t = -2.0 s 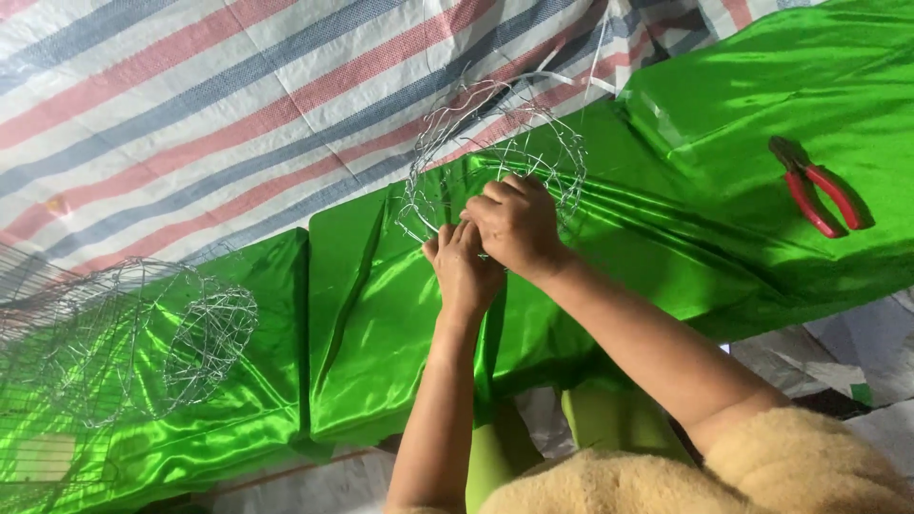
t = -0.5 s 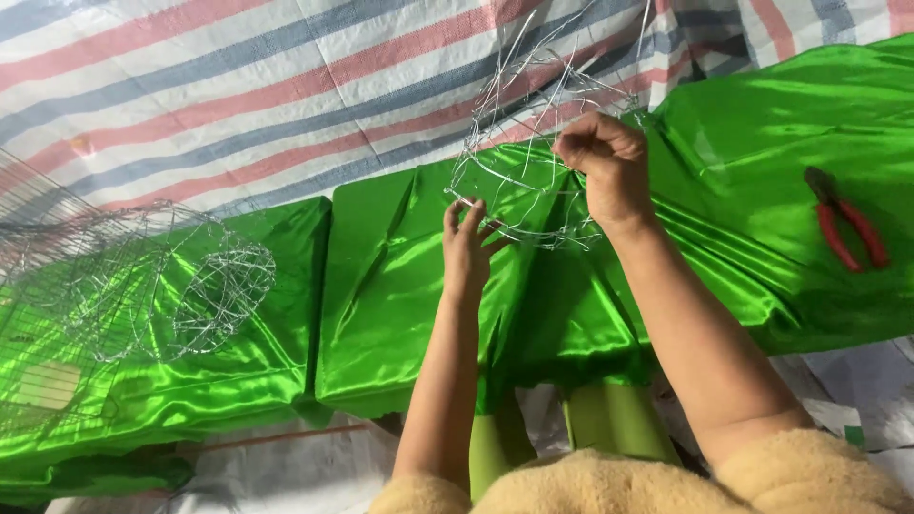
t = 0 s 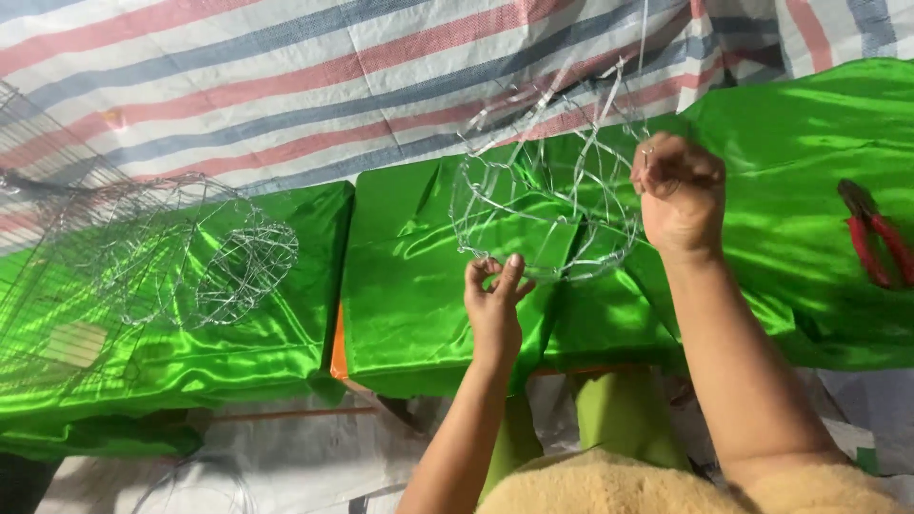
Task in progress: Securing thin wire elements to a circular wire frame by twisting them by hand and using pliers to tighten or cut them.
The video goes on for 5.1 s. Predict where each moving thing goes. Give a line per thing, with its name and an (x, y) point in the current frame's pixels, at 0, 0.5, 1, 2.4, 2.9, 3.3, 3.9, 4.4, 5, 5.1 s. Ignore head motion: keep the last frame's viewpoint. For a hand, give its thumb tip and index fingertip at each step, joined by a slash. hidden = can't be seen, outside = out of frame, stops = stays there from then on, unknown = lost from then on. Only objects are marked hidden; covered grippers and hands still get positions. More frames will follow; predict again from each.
round silver wire frame: (548, 186) (576, 173) (568, 181) (660, 150) (660, 147) (695, 120) (607, 177) (557, 213) (541, 237) (532, 237)
green satin cloth: (636, 246) (636, 246) (636, 246) (636, 246) (636, 246) (657, 243) (638, 244) (626, 248) (635, 258) (635, 258)
left hand: (513, 256)/(496, 267) (482, 241)/(484, 247) (471, 239)/(478, 241) (540, 172)/(545, 172) (481, 120)/(498, 116) (471, 164)/(475, 153) (389, 242)/(380, 223) (400, 309)/(391, 287) (401, 326)/(390, 309) (426, 311)/(415, 282)
right hand: (641, 178)/(648, 176) (706, 184)/(713, 174) (633, 203)/(629, 182) (755, 178)/(681, 173) (717, 183)/(700, 164) (736, 188)/(718, 164) (667, 211)/(643, 185) (636, 234)/(621, 208) (624, 234)/(602, 211) (613, 229)/(591, 209)

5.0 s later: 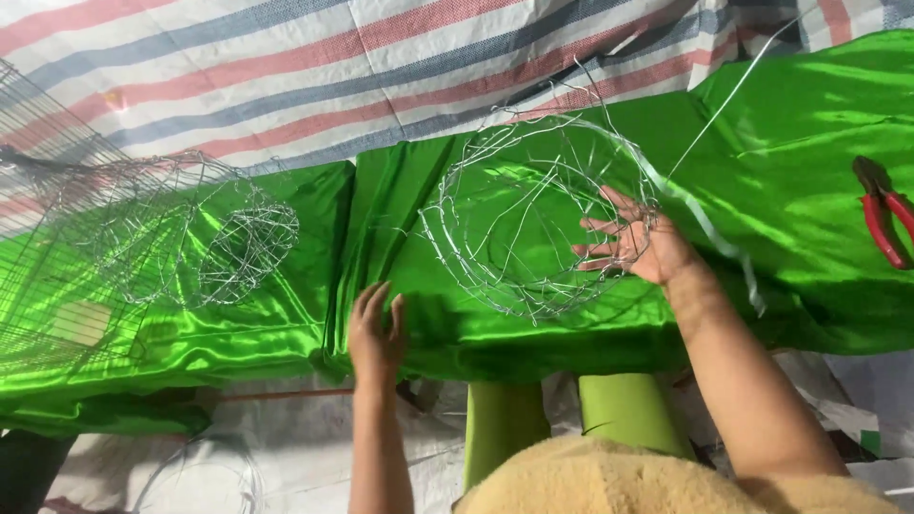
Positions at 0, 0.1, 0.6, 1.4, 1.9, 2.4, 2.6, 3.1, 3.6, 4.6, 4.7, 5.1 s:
left hand: (399, 300)/(388, 283) (423, 284)/(413, 256) (457, 261)/(439, 240) (489, 273)/(492, 250) (547, 259)/(542, 240) (561, 264)/(559, 271) (558, 265)/(548, 283) (572, 272)/(572, 261) (577, 273)/(578, 264) (521, 262)/(533, 244) (514, 258)/(520, 224) (515, 262)/(529, 205)
right hand: (624, 207)/(602, 185) (612, 201)/(591, 182) (670, 201)/(651, 199) (541, 265)/(547, 258) (564, 257)/(558, 256) (543, 220)/(554, 232) (531, 223)/(558, 237) (571, 203)/(566, 246) (569, 204)/(568, 229) (574, 238)/(582, 238) (549, 257)/(544, 253) (552, 245)/(558, 236)

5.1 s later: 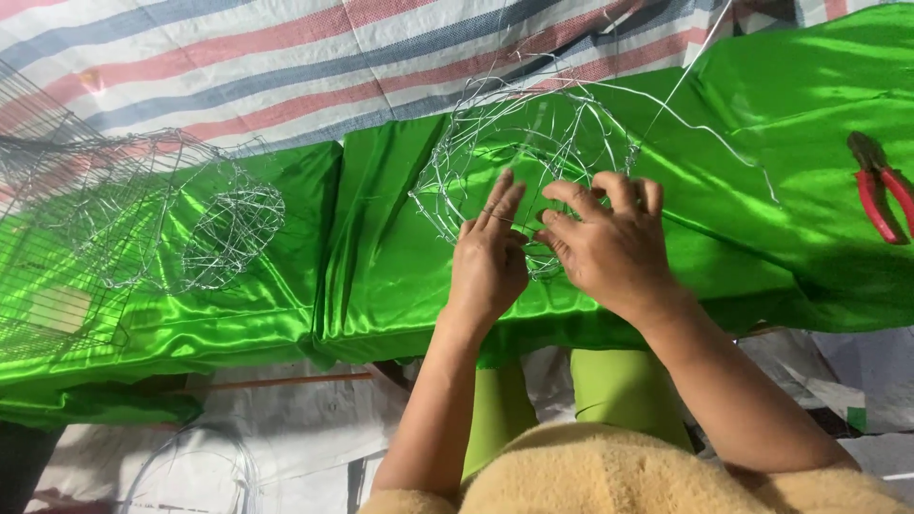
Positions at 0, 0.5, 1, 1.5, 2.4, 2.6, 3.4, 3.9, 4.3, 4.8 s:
left hand: (506, 242)/(521, 181) (524, 196)/(526, 189) (520, 172)/(506, 198) (519, 224)/(535, 197) (547, 213)/(548, 202) (551, 209)/(550, 202) (555, 209)/(559, 204) (558, 204)/(562, 196) (548, 198)/(553, 205) (572, 210)/(567, 211)
right hand: (544, 223)/(550, 214) (542, 204)/(539, 182) (549, 197)/(546, 187) (561, 186)/(557, 191) (550, 185)/(553, 181) (554, 188)/(551, 144) (578, 137)/(584, 158) (569, 129)/(588, 144) (562, 178)/(568, 175) (561, 184)/(567, 177)

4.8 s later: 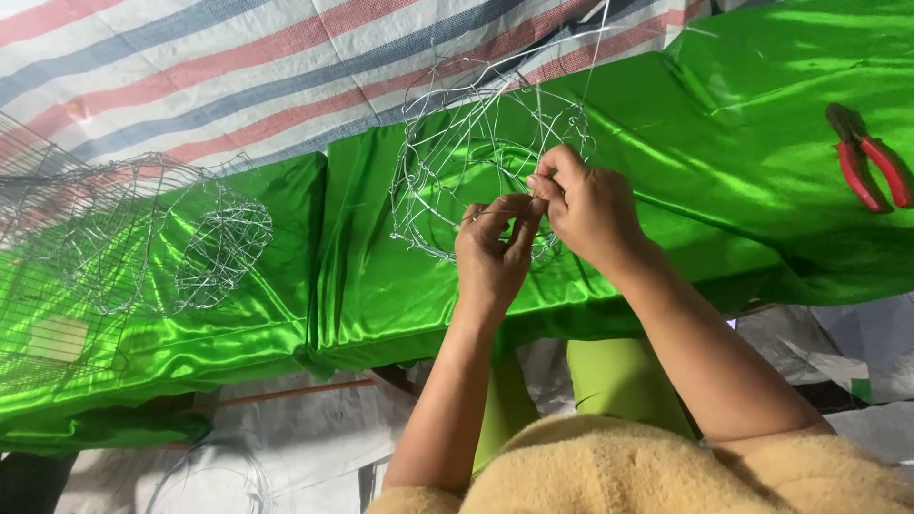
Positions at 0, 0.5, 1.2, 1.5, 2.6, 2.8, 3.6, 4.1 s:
left hand: (546, 205)/(542, 206) (539, 194)/(535, 195) (530, 195)/(527, 205) (531, 196)/(521, 203) (527, 192)/(524, 197) (523, 201)/(525, 204) (522, 235)/(527, 227) (514, 201)/(493, 177)
right hand: (537, 179)/(542, 172) (539, 179)/(547, 181) (544, 164)/(551, 174) (546, 170)/(552, 178) (533, 213)/(543, 189) (523, 233)/(526, 205) (531, 214)/(540, 210) (529, 223)/(547, 220)

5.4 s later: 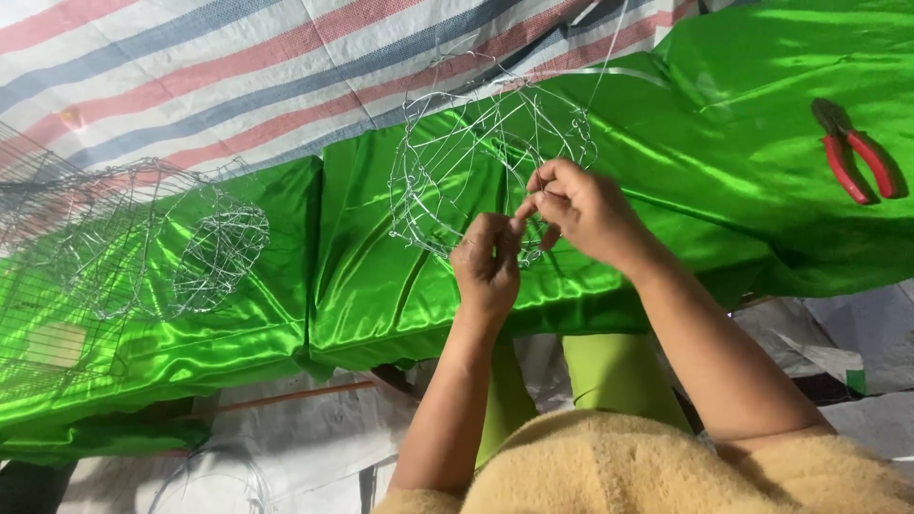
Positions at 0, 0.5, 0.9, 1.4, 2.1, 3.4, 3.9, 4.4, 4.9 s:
left hand: (517, 221)/(515, 236) (492, 200)/(500, 217) (503, 199)/(508, 216) (504, 199)/(509, 215) (500, 187)/(509, 205) (486, 212)/(486, 205) (491, 220)/(491, 210) (489, 184)/(490, 144) (470, 133)/(488, 119)
right hand: (540, 199)/(526, 188) (525, 209)/(536, 193) (527, 188)/(511, 144) (536, 172)/(520, 138) (523, 178)/(532, 163) (516, 165)/(501, 156) (536, 168)/(525, 146) (533, 176)/(531, 175) (535, 183)/(534, 173)

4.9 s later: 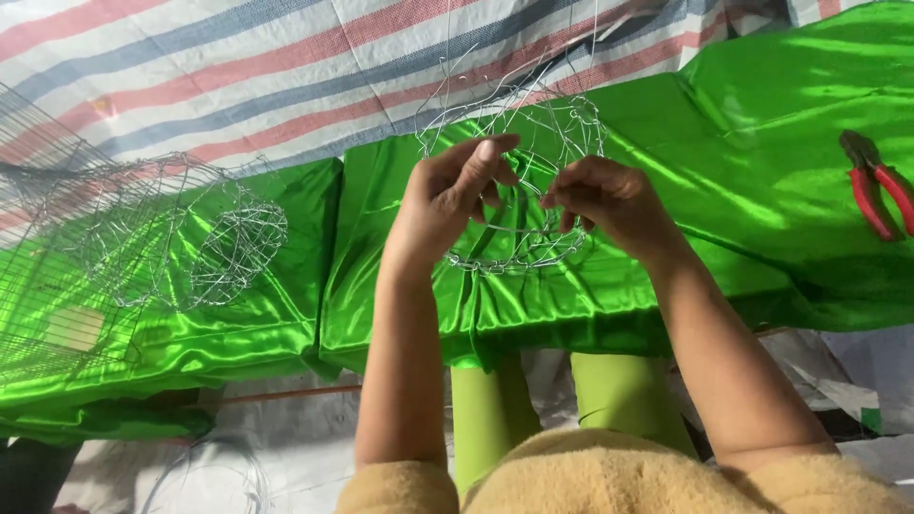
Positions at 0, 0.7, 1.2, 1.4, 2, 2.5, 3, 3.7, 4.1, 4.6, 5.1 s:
round silver wire frame: (511, 178) (520, 178) (524, 174) (522, 173) (520, 172) (517, 174) (509, 178) (488, 186) (481, 186) (471, 191) (460, 150)
left hand: (499, 148)/(517, 135) (573, 160)/(561, 165) (575, 174)/(562, 177) (572, 182)/(557, 181) (612, 217)/(600, 213) (524, 205)/(539, 211) (483, 215)/(491, 220) (535, 212)/(536, 208) (550, 176)/(547, 162) (484, 215)/(468, 199) (499, 188)/(499, 197)
right hand: (558, 199)/(557, 190) (555, 207)/(548, 203) (566, 217)/(558, 210) (569, 217)/(561, 212) (548, 209)/(540, 196) (552, 200)/(537, 204) (545, 215)/(542, 209) (552, 250)/(565, 245) (544, 237)/(546, 235) (526, 190)/(523, 195) (520, 160)/(532, 168)

